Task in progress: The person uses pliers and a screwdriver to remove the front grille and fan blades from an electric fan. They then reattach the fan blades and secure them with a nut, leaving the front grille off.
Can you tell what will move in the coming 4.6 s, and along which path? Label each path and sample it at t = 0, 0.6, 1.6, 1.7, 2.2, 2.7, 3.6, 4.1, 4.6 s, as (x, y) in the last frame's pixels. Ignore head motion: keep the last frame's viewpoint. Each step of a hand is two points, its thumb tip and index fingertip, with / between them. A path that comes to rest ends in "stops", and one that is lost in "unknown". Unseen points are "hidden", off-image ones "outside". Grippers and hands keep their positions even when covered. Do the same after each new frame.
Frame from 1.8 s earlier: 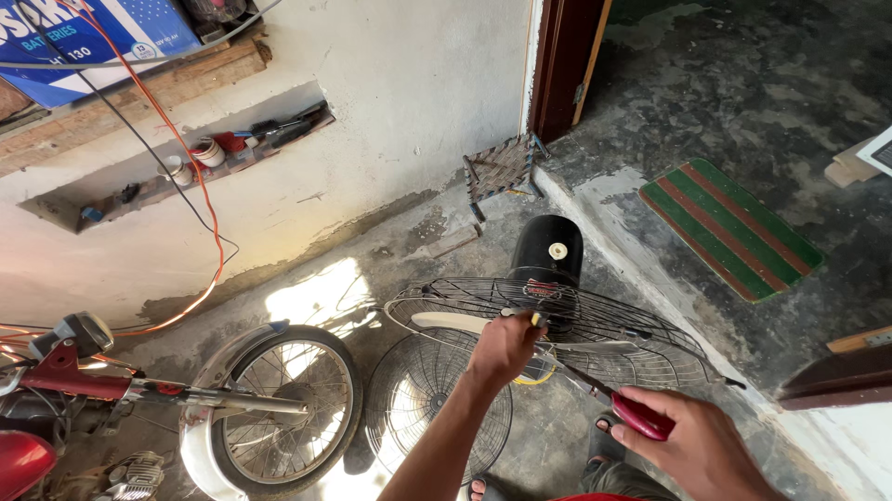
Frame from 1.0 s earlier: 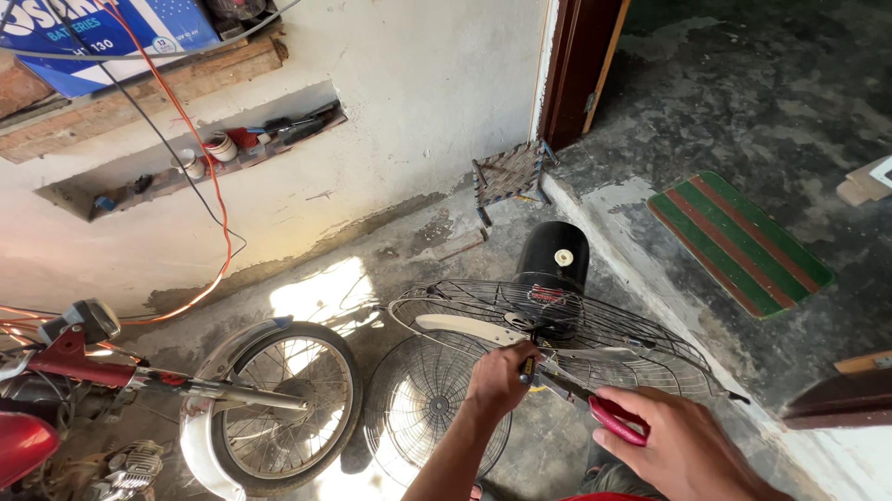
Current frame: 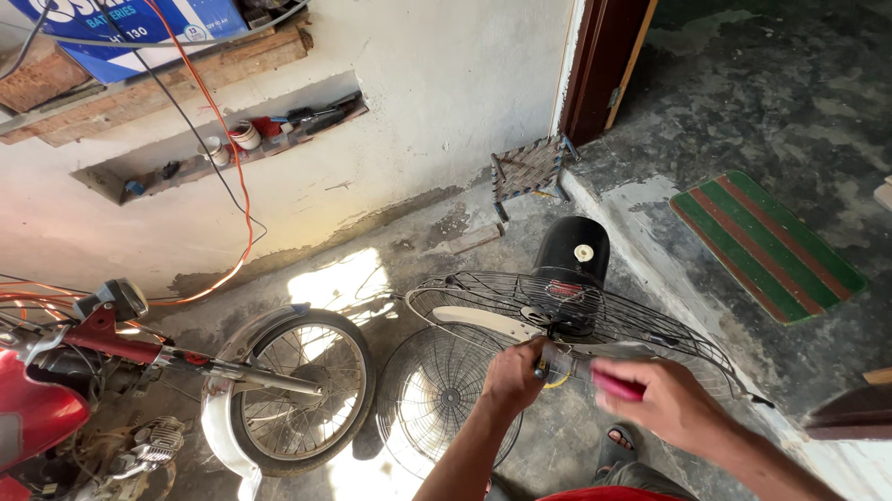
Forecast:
red-handled pliers: (596, 376) (596, 361) (641, 345) (635, 327) (638, 205) (700, 96) (641, 150) (604, 162) (598, 172)
yellow and black screwdriver: (541, 367) (544, 360) (525, 317) (530, 310) (579, 235) (635, 158) (613, 185) (584, 192) (571, 190)
black pedestal fan: (560, 312) (561, 307) (561, 288) (561, 288) (561, 288) (561, 288) (569, 300) (563, 302) (571, 308)
left hand: (546, 365)/(550, 348) (549, 362)/(556, 348) (552, 313)/(550, 322) (557, 318)/(549, 319) (576, 261)/(573, 257) (653, 185)/(613, 184) (619, 202)/(604, 198) (596, 208)/(580, 206) (583, 206)/(582, 187)
right hand: (594, 404)/(590, 364) (593, 380)/(595, 341) (643, 377)/(645, 359) (637, 356)/(641, 344) (604, 262)/(615, 224) (655, 155)/(673, 111) (623, 178)/(631, 149) (593, 189)/(603, 163) (586, 199)/(591, 179)

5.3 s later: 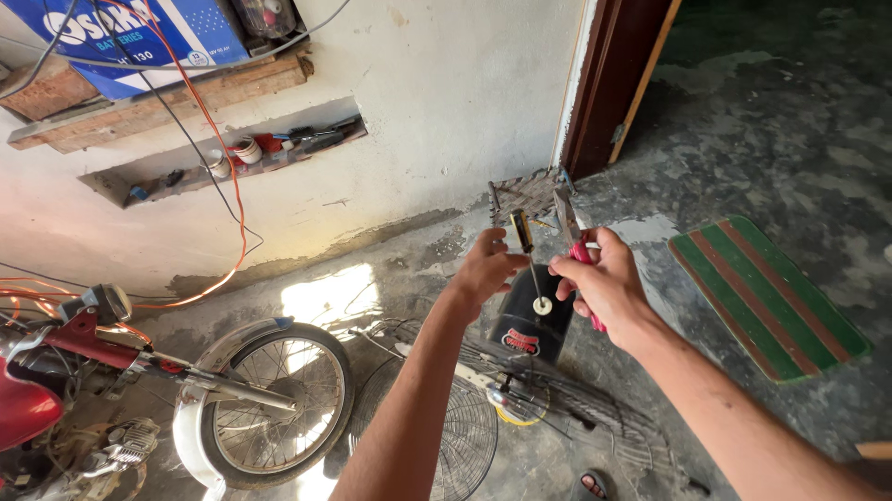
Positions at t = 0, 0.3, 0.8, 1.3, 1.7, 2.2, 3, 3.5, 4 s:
red-handled pliers: (578, 250) (548, 274) (459, 356) (412, 440) (428, 428) (440, 426) (470, 415) (489, 408) (494, 408)
black smartphone: (517, 412) (517, 412) (517, 412) (517, 412) (519, 403) (521, 393) (529, 393) (530, 418) (521, 408)
left hand: (528, 261)/(503, 233) (507, 248)/(521, 242) (421, 330)/(461, 332) (381, 414)/(410, 410) (411, 400)/(427, 395) (426, 405)/(439, 403) (457, 395)/(468, 396) (488, 401)/(496, 391) (498, 401)/(503, 391)
right hand: (555, 263)/(570, 248) (524, 285)/(535, 266) (440, 394)/(443, 350) (412, 474)/(415, 424) (473, 431)/(470, 438) (481, 396)/(487, 399) (527, 405)/(521, 390) (516, 414)/(515, 389) (528, 388)/(511, 398)

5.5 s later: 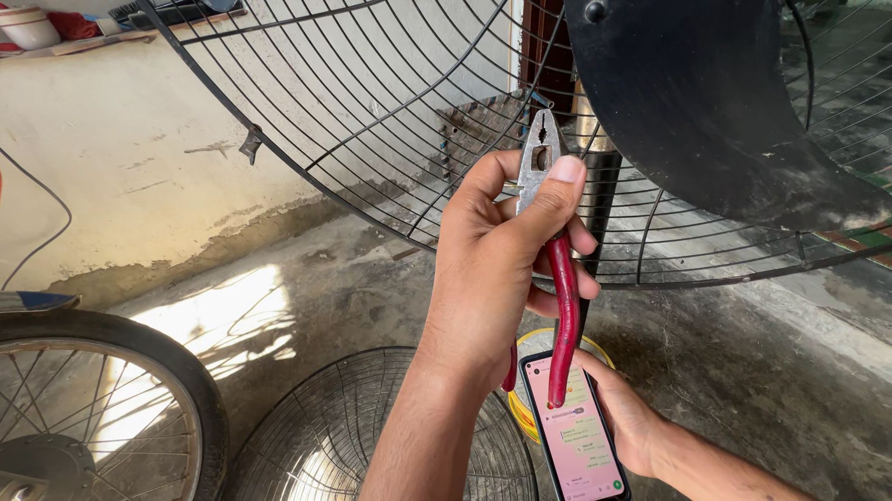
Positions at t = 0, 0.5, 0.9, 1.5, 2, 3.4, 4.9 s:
red-handled pliers: (549, 244) (547, 251) (545, 249) (547, 248) (551, 250) (594, 255) (594, 263)
black smartphone: (573, 427) (565, 423) (563, 419) (561, 411) (560, 405) (560, 428) (563, 418)
left hand: (571, 161)/(568, 179) (570, 166)/(563, 188) (565, 166)/(558, 188) (569, 167)/(560, 192) (577, 169)/(567, 193) (621, 227)/(604, 190) (621, 231)/(608, 192)
right hand: (569, 347)/(536, 373) (567, 372)/(539, 388) (552, 409)/(547, 400) (555, 400)/(547, 387) (548, 395)/(543, 380) (564, 416)/(553, 376) (576, 372)/(549, 364)

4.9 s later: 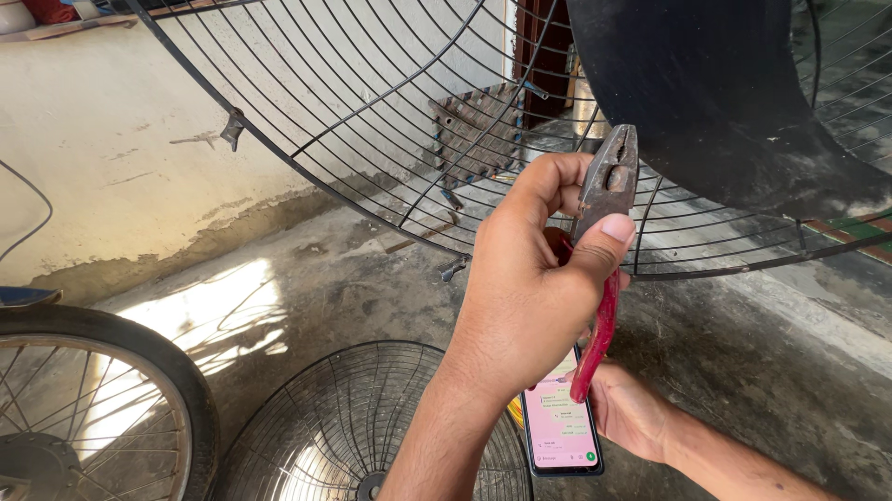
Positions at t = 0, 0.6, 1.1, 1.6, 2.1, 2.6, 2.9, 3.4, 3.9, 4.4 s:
red-handled pliers: (599, 253) (597, 257) (595, 257) (592, 257) (588, 262) (580, 268) (585, 266) (580, 270) (594, 271) (640, 269)
black smartphone: (560, 411) (560, 405) (563, 407) (569, 413) (570, 371) (566, 372) (560, 369) (562, 372) (561, 381) hidden
left hand: (628, 220)/(614, 180) (624, 221)/(609, 182) (622, 221)/(608, 180) (619, 225)/(605, 185) (619, 227)/(606, 180) (607, 231)/(595, 189) (611, 233)/(602, 189) (606, 242)/(598, 198) (620, 240)/(599, 198) (676, 219)/(630, 171)
right hand: (573, 364)/(545, 356) (576, 345)/(539, 351) (570, 367)/(543, 360) (559, 387)/(550, 374) (579, 369)/(565, 340) (574, 369)/(565, 354) (568, 371)/(564, 329) (586, 395)/(568, 372) (646, 375)/(571, 380) (641, 326)/(646, 342)

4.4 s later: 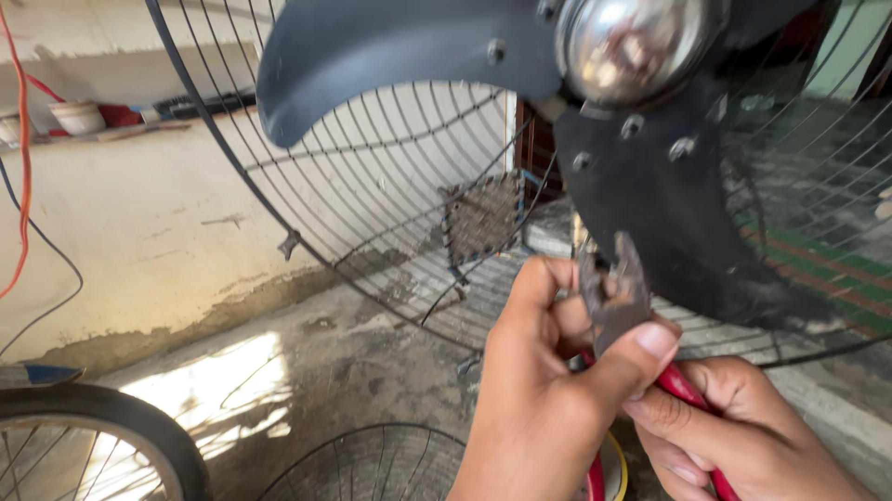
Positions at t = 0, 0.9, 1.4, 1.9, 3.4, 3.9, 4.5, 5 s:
red-handled pliers: (634, 362) (822, 223) hidden hidden hidden hidden hidden hidden
black pedestal fan: (627, 84) (627, 84) (627, 84) (690, 112) (682, 268) (709, 239) (675, 291) (677, 287)
right hand: (641, 412)/(648, 427) (859, 272)/(690, 283) unknown

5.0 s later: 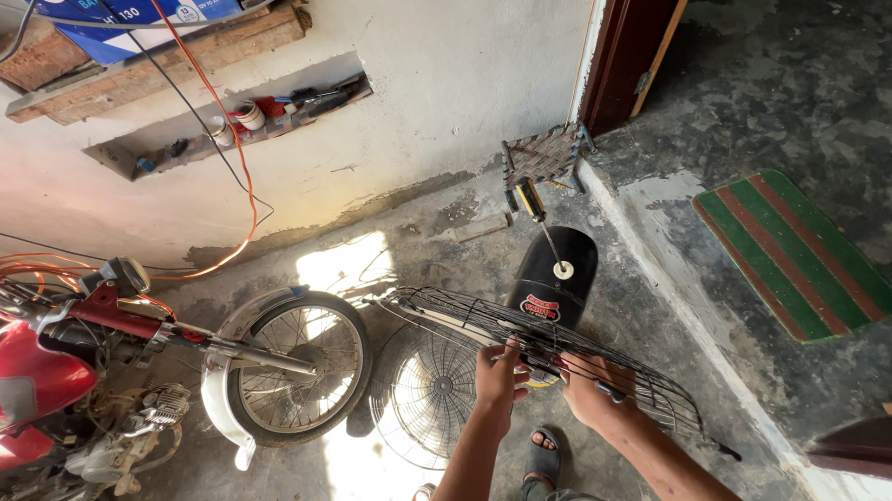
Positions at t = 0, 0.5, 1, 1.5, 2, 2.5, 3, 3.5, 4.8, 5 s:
red-handled pliers: (557, 367) (546, 357) (545, 358) (543, 355) (545, 354) (540, 355) stops
left hand: (514, 339)/(508, 351) (515, 345)/(495, 346) (476, 310)/(419, 311) (500, 324)/(425, 313) (484, 319)/(420, 313) (503, 335)/(433, 319) (470, 321)/(433, 314) (468, 323)/(428, 316) (516, 348)/(468, 334) (496, 339)/(470, 330)
right hand: (564, 372)/(567, 369) (544, 365)/(558, 362) (545, 361)/(552, 364) (546, 360)/(551, 367) (545, 356)/(561, 357) (542, 357)/(553, 365) (543, 356)/(552, 363) (541, 355)/(550, 362) (537, 360)/(549, 365) (539, 363)/(551, 365)

